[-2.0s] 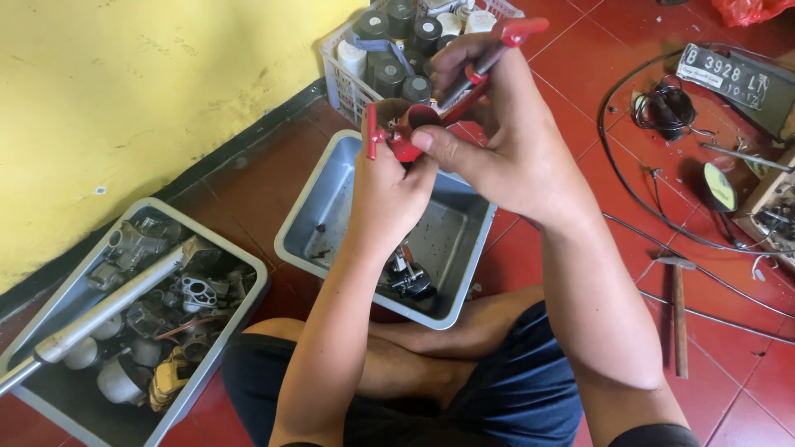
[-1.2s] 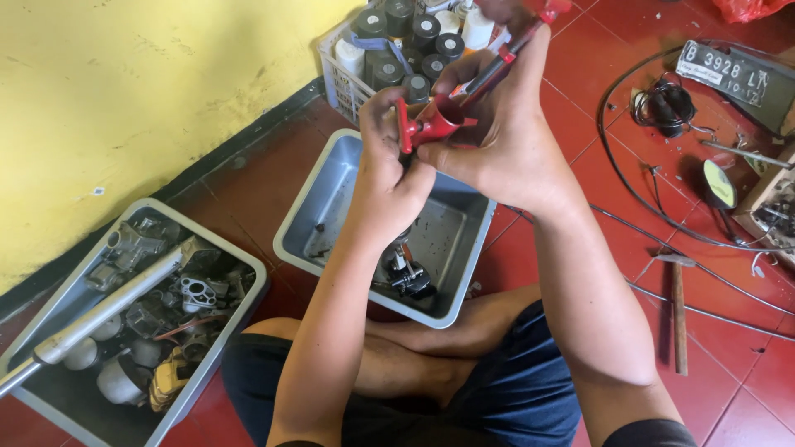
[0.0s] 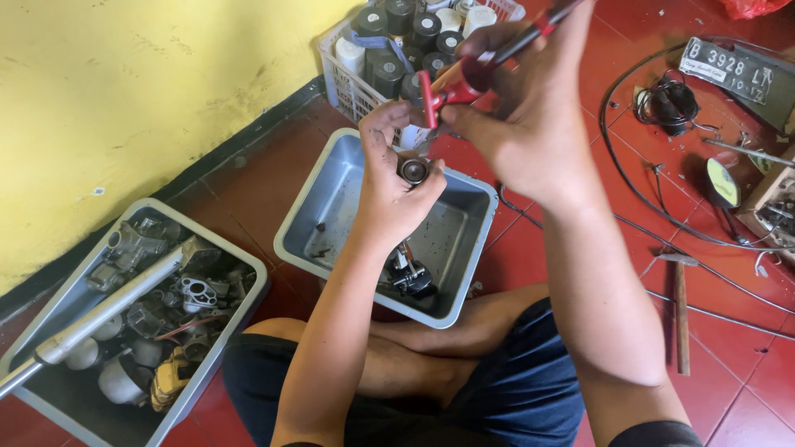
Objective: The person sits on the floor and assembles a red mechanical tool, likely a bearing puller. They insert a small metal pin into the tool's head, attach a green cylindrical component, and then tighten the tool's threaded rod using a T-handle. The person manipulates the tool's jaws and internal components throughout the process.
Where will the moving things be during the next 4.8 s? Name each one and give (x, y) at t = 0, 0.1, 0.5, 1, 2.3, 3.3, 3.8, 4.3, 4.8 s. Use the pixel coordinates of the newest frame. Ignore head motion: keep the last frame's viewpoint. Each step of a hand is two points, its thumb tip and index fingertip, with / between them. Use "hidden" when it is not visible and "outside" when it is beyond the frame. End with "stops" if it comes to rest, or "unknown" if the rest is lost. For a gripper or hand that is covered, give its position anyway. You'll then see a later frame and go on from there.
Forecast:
red T-handle puller tool: (479, 72) (488, 69) (469, 103) (465, 113) (500, 91) (429, 119) (419, 120) stops
motorcycle fork tube with black base: (401, 246) (401, 247) (402, 248) (398, 244) (400, 241) (403, 249) (403, 248) (403, 249) (399, 211)
left hand: (438, 168)/(401, 106) (442, 162)/(409, 119) (436, 156)/(428, 134) (432, 169)/(415, 126) (407, 136)/(411, 119) (416, 168)/(416, 157) (410, 171)/(406, 160) (406, 166)/(397, 150) (383, 186)/(374, 154)
right hand: (456, 117)/outside (462, 113)/outside (443, 139)/(510, 9) (441, 162)/(472, 50) (447, 129)/(560, 37) (408, 170)/(431, 28) (399, 165)/(438, 46) (398, 156)/(415, 112) (409, 119)/(422, 109)

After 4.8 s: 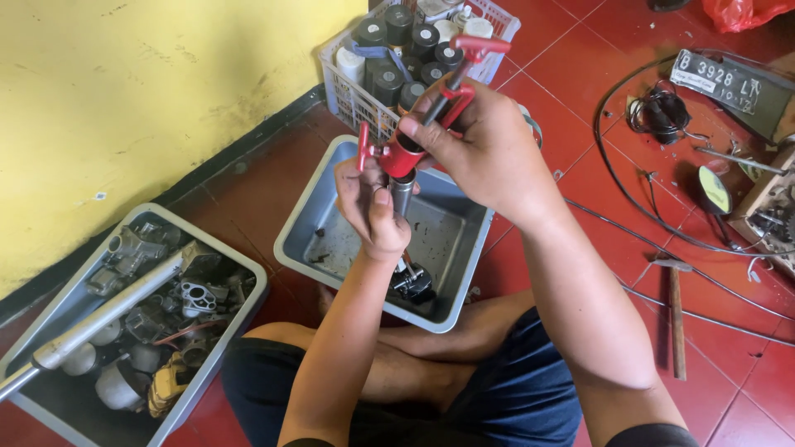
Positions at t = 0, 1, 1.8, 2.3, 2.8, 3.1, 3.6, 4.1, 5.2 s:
red T-handle puller tool: (417, 132) (410, 154) (413, 142) (411, 137) (415, 139) (415, 141) (429, 142) (426, 145) (435, 152)
motorcycle fork tube with black base: (400, 219) (401, 257) (403, 256) (403, 237) (405, 236) (408, 234) (407, 259) stops
left hand: (383, 194)/(375, 163) (415, 188)/(389, 146) (426, 170)/(389, 153) (416, 164)/(410, 142) (422, 160)/(413, 147) (422, 162)/(411, 155) (432, 166)/(422, 160) (434, 173)/(425, 166) (439, 170)/(429, 174)
right hand: (409, 129)/(422, 119) (411, 149)/(419, 124) (419, 155)/(417, 136) (427, 148)/(415, 131) (429, 152)/(423, 145) (431, 153)/(421, 140) (428, 115)/(430, 64) unknown

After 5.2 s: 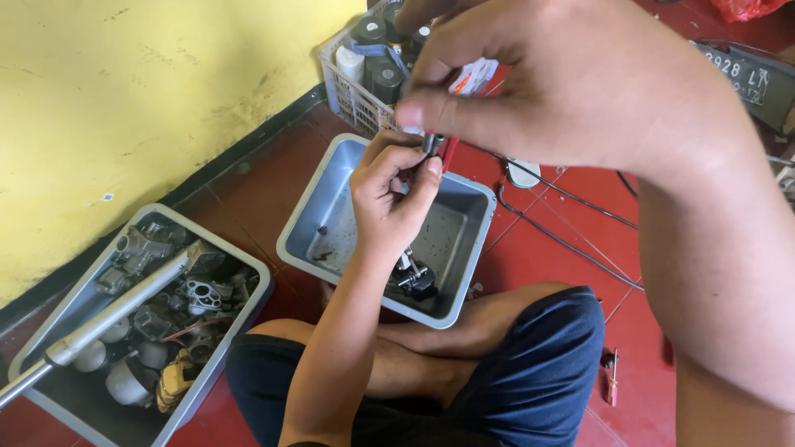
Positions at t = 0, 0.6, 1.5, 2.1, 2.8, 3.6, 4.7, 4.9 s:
red T-handle puller tool: (434, 147) (429, 147) (430, 166) (454, 304) (454, 314) (448, 237) (424, 193) (425, 190)
motorcycle fork tube with black base: (405, 255) (410, 236) (401, 261) (411, 288) (417, 285) (409, 267) stops
left hand: (438, 165)/(429, 170) (432, 174)/(417, 175) (440, 190)/(426, 180) (469, 314)/(448, 295) (434, 338)/(419, 283) (411, 228)/(408, 271) (431, 226)/(423, 184) (430, 220)/(424, 184)
right hand: (410, 120)/(429, 104) (455, 104)/(418, 78) (423, 144)/(420, 84) (445, 318)/(450, 292) (453, 333)/(471, 314) (450, 245)/(467, 226) (443, 194)/(440, 172) (445, 191)/(438, 187)

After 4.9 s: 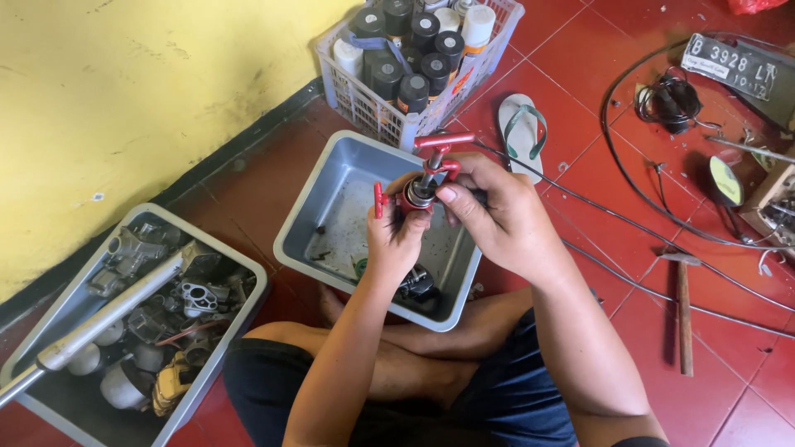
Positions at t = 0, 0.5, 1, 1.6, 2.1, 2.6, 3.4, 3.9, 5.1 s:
red T-handle puller tool: (425, 185) (431, 184) (428, 181) (425, 179) (426, 177) (424, 177) (422, 163) (421, 163) (430, 150)
small metal pin tool with socket end: hidden hidden (448, 181) (460, 193) (466, 192) (485, 190) (454, 162) (455, 159) (438, 150)
left hand: (430, 215)/(424, 177) (413, 215)/(413, 178) (410, 209)/(419, 177) (410, 207)/(419, 176) (409, 208)/(421, 179) (416, 211)/(413, 168) (421, 197)/(412, 167) stops
right hand: (446, 187)/(439, 183) (455, 179)/(447, 182) (449, 190)/(442, 188) (443, 205)/(440, 165) (449, 195)/(463, 184) (462, 202)/(475, 189) (426, 176)/(444, 158) (427, 168)/(448, 161) (422, 149)/(432, 174)

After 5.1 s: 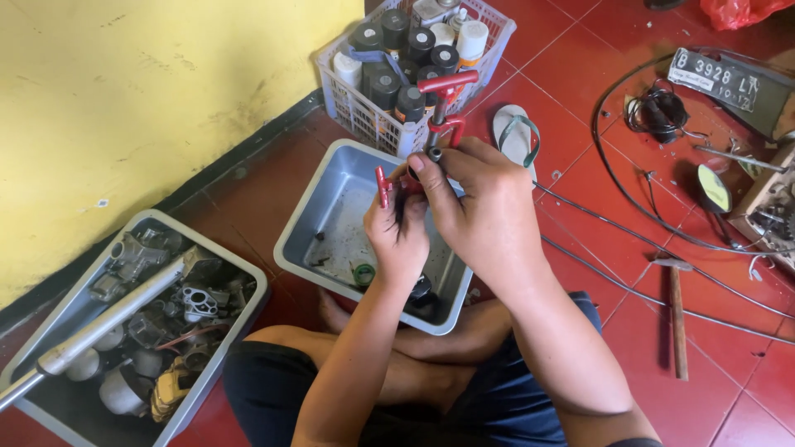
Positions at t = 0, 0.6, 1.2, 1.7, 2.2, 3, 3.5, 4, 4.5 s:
red T-handle puller tool: (427, 154) (427, 154) (424, 161) (428, 179) (419, 169) (421, 164) (431, 156) (432, 165) (426, 155)
motorcycle fork tube with black base: (421, 278) (419, 278) (403, 238) stops
small metal pin tool with socket end: (435, 154) (435, 156) (429, 165) (426, 171) (423, 177) (425, 173) (436, 163) (432, 163) (429, 164)
left hand: (418, 197)/(410, 168) (428, 201)/(407, 167) (387, 179)/(373, 121) (446, 136)/(427, 104) (460, 106)/(447, 89) (411, 75)/(463, 39) (450, 122)/(461, 79) (445, 135)/(480, 73) (395, 102)/(470, 15)
right hand: (420, 152)/(429, 177) (425, 157)/(431, 183) (418, 175)/(422, 183) (427, 185)/(430, 185) (409, 189)/(416, 189) (413, 186)/(418, 189) (421, 175)/(430, 189) (425, 178)/(428, 176) (416, 177)/(424, 184)

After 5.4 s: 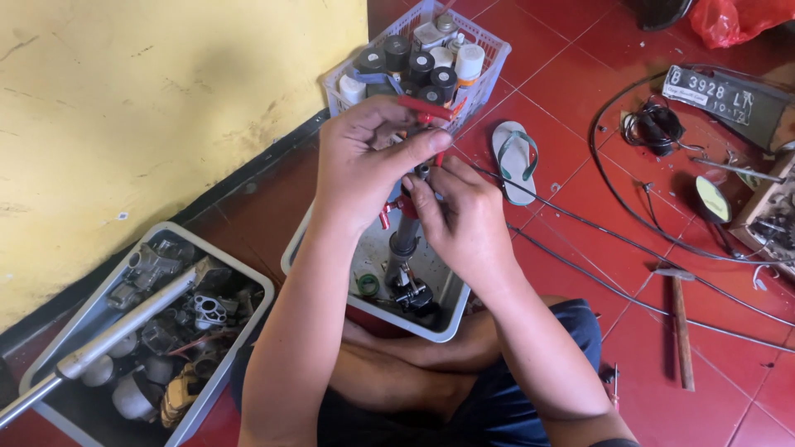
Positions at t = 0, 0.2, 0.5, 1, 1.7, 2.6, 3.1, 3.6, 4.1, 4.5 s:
left hand: (437, 144)/(435, 118) (428, 135)/(442, 131) (426, 136)/(427, 95) (432, 129)/(445, 131) (429, 128)/(444, 129) (445, 141)/(428, 127) (426, 132)/(436, 122) (440, 134)/(429, 124) (445, 137)/(433, 110) (438, 133)/(444, 113)

